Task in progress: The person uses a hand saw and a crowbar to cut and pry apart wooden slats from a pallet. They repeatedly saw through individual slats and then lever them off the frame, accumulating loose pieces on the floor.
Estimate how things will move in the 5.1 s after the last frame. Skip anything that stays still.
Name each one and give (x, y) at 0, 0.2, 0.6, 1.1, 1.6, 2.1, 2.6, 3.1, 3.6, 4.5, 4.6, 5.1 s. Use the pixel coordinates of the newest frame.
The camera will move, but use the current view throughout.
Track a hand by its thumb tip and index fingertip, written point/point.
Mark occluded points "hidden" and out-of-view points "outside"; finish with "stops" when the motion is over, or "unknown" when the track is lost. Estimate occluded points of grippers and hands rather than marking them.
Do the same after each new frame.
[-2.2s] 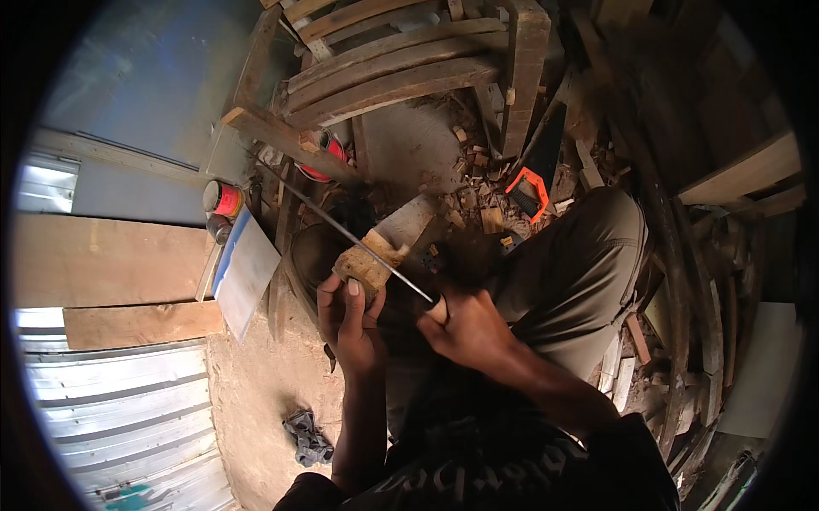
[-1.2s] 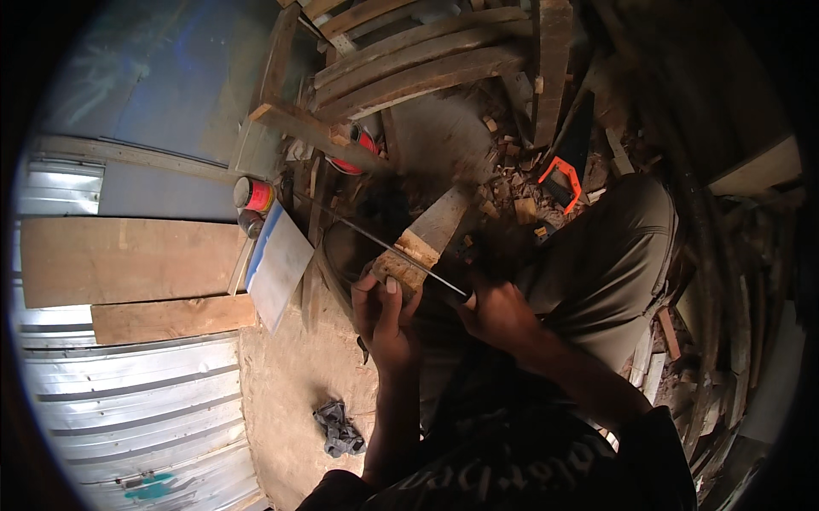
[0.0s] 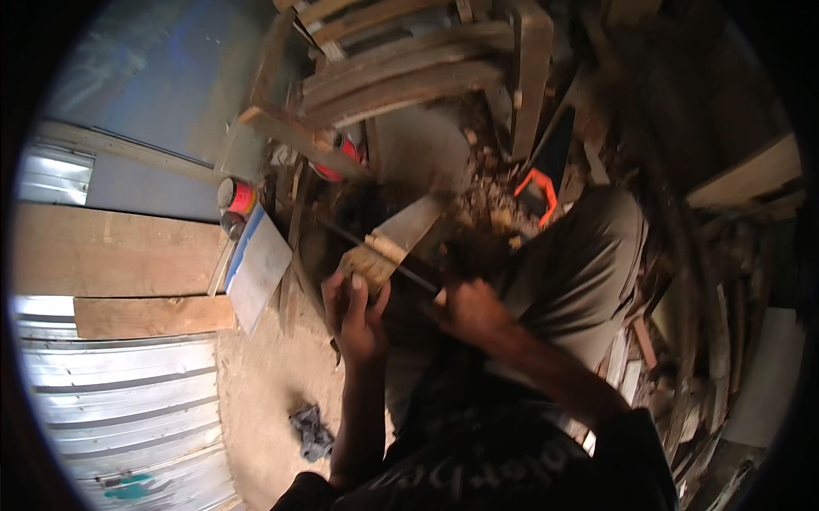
machete with wooden handle: (381, 255) (308, 248) (310, 227) (366, 244) (401, 151) (397, 156) (370, 185) (357, 213) (393, 182) (375, 137) (372, 138) (379, 128)
notched wooden plank: (394, 238) (390, 235) (393, 235) (402, 236) (390, 247) (392, 247) (365, 217) (361, 211) (354, 210) (370, 153) (370, 157) (372, 164)
left hand: (356, 279)/(344, 267) (350, 278)/(340, 266) (355, 270)/(346, 256) (365, 270)/(354, 257) (364, 266)/(351, 245) (359, 277)/(354, 245) (315, 247)/(315, 236) (311, 242)/(310, 227) (303, 235)/(304, 225) (336, 138)/(334, 126) (337, 146)/(334, 135) (336, 151)/(331, 139)
right hand: (436, 302)/(443, 277) (409, 311)/(419, 285) (410, 305)/(417, 275) (431, 303)/(442, 280) (394, 228)/(422, 215) (401, 221)/(406, 233) (415, 247)/(423, 244) (403, 280)/(403, 254) (407, 244)/(408, 242) (403, 227)/(411, 180) (408, 226)/(414, 181) (406, 220)/(414, 167)

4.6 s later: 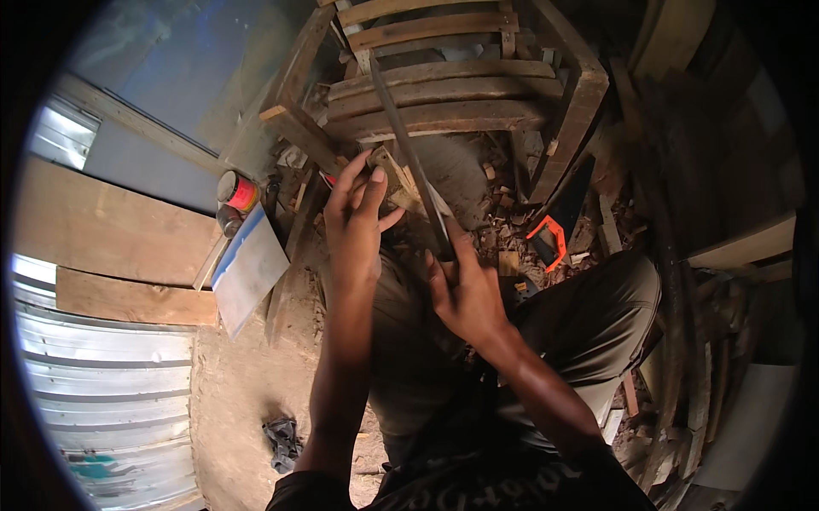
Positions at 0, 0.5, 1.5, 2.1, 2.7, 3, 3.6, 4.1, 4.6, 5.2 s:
machete with wooden handle: (415, 166) (425, 158) (405, 209) (385, 176) (363, 245) (380, 260) (397, 244) (418, 201) (485, 159) (416, 265)
notched wooden plank: (409, 187) (410, 195) (404, 196) (396, 214) (388, 236) (395, 245) (413, 257) (426, 270) (413, 250) (420, 261)
left hand: (378, 169)/(372, 154) (376, 174)/(368, 158) (360, 186)/(354, 166) (350, 216)/(342, 196) (328, 255)/(320, 237) (340, 271)/(328, 252) (370, 293)/(350, 271) (397, 301)/(382, 274) (363, 278)/(351, 249) (376, 290)/(371, 272)
right hand: (437, 267)/(451, 221) (438, 262)/(456, 208) (434, 294)/(437, 263) (421, 289)/(426, 247) (423, 311)/(421, 284) (437, 325)/(434, 293) (445, 319)/(446, 292) (438, 277)/(449, 272) (493, 233)/(511, 230) (443, 331)/(459, 301)

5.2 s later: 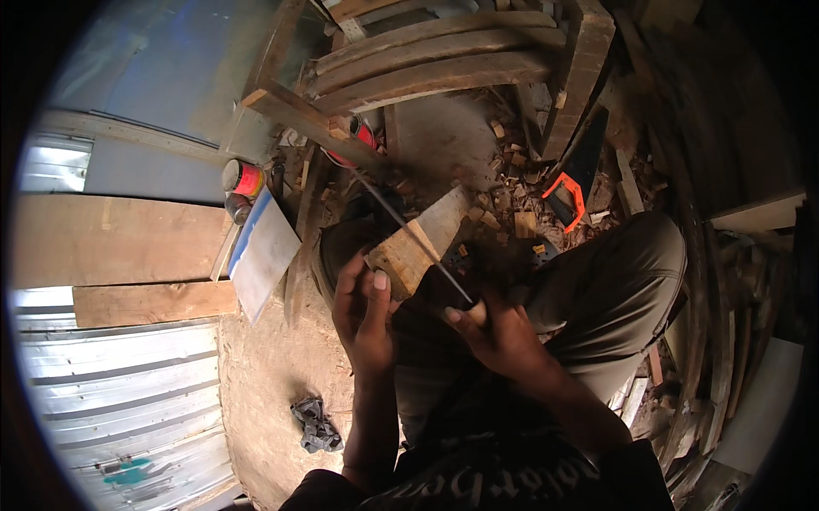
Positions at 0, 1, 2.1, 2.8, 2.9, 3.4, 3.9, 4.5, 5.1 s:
machete with wooden handle: (420, 243) (371, 241) (418, 271) (404, 262) (391, 259) (340, 284) (415, 267) (361, 259) (413, 252)
notched wooden plank: (422, 239) (426, 245) (427, 243) (423, 256) (425, 250) (424, 260) (436, 261) (427, 258) (421, 252)
left hand: (375, 275)/(371, 255) (383, 288)/(381, 265) (379, 288)/(368, 270) (375, 301)/(365, 282) (383, 293)/(372, 274) (383, 306)/(373, 287) (395, 309)/(381, 292) (396, 301)/(380, 284) (386, 297)/(368, 273)
right hand: (453, 312)/(470, 278) (454, 340)/(466, 301) (461, 328)/(473, 301) (466, 328)/(477, 296) (461, 333)/(468, 297) (458, 344)/(463, 313) (477, 330)/(488, 306) (456, 345)/(468, 319) (474, 314)/(486, 306)

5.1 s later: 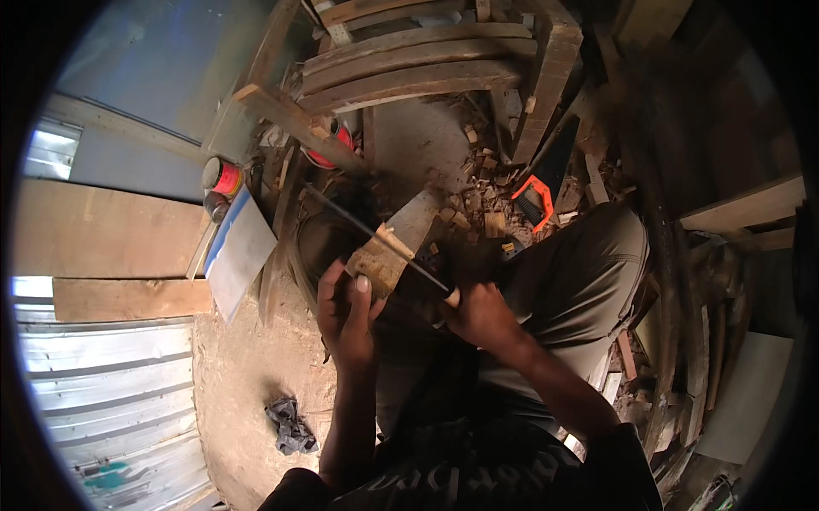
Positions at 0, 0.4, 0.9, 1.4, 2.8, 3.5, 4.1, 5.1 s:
machete with wooden handle: (386, 245) (358, 230) (410, 146) (395, 168) (599, 189) (652, 221) (616, 98) (570, 84)
notched wooden plank: (394, 240) (386, 232) (397, 247) (420, 265) (437, 244) (446, 247) (431, 189) outside
left hand: (360, 281)/(344, 260) (343, 268)/(333, 249) (368, 269)/(358, 242) (403, 282)/(393, 257) (430, 271)/(460, 224) (423, 273)/(466, 211) (444, 187)/(455, 163) outside
right hand: (443, 304)/(455, 297) (423, 306)/(432, 281) (401, 230)/(420, 235) (418, 243)/(433, 236) (561, 273)/(559, 283) (562, 326)/(577, 301) (579, 181)/(579, 186) (548, 144)/(557, 148)

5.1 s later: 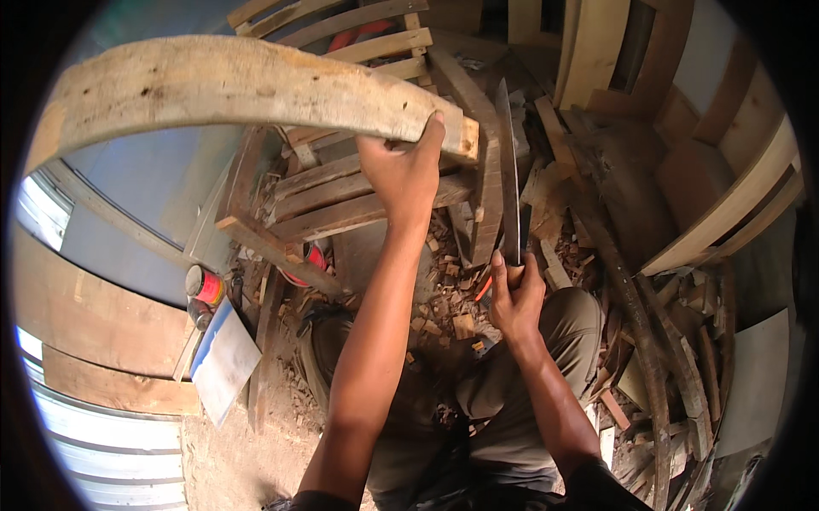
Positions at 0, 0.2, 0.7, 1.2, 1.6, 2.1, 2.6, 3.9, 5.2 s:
machete with wooden handle: (511, 192) (534, 164) (516, 155) (509, 151) (489, 134) (486, 125) (480, 130) (482, 144) (502, 137)
notched wooden plank: (262, 83) (306, 64) (371, 131) (376, 135) (376, 138) (379, 141) (375, 146) (380, 142) (375, 139)
left hand: (439, 117)/(396, 103) (460, 92)/(421, 81) (429, 108)/(415, 122) (415, 92)/(402, 119) (447, 98)/(422, 118) (443, 100)/(422, 124) (428, 97)/(417, 117) (425, 100)/(407, 118) (381, 124)/(386, 135)
right hand: (496, 256)/(506, 255) (521, 226)/(535, 215) (516, 208)/(529, 183) (508, 204)/(524, 175) (492, 188)/(508, 164) (492, 172)/(507, 158) (488, 178)/(500, 166) (494, 209)/(506, 188) (519, 204)/(528, 160)

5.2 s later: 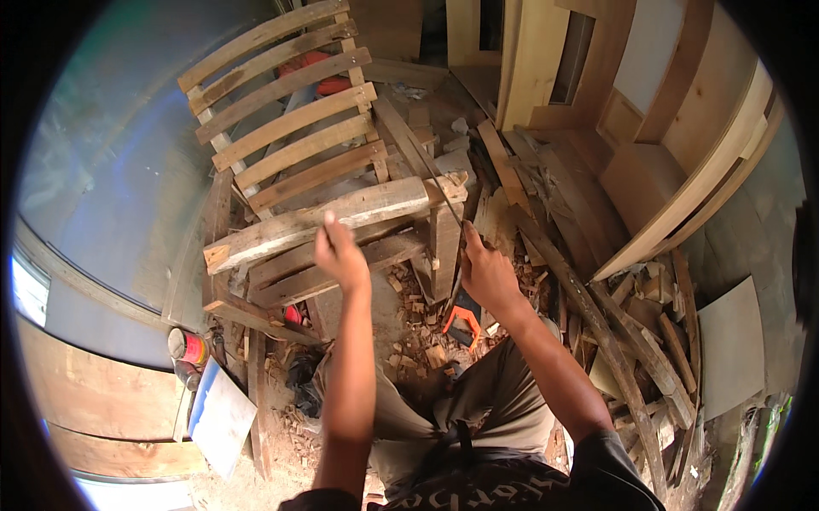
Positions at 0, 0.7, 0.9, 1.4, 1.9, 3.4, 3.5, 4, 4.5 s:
machete with wooden handle: (448, 202) (409, 265) (382, 275) (377, 255) (367, 246) (382, 263) (372, 253) (364, 234) (376, 208)
notched wooden plank: (335, 218) (204, 202) (229, 210) (245, 204) (256, 200) (284, 199) (283, 203) (272, 212) (269, 210)
left hand: (339, 207)/(343, 209) (247, 195)/(226, 188) (284, 215)/(256, 201) (299, 211)/(282, 195) (306, 206)/(288, 194) (314, 193)/(283, 186) (310, 193)/(276, 185) (298, 205)/(273, 194) (301, 207)/(278, 195)
right hand: (468, 260)/(473, 220) (417, 317)/(426, 290) (393, 324)/(402, 300) (384, 301)/(395, 285) (380, 288)/(389, 286) (384, 292)/(390, 291) (389, 294)/(394, 292) (376, 286)/(385, 282) (372, 274)/(379, 270)

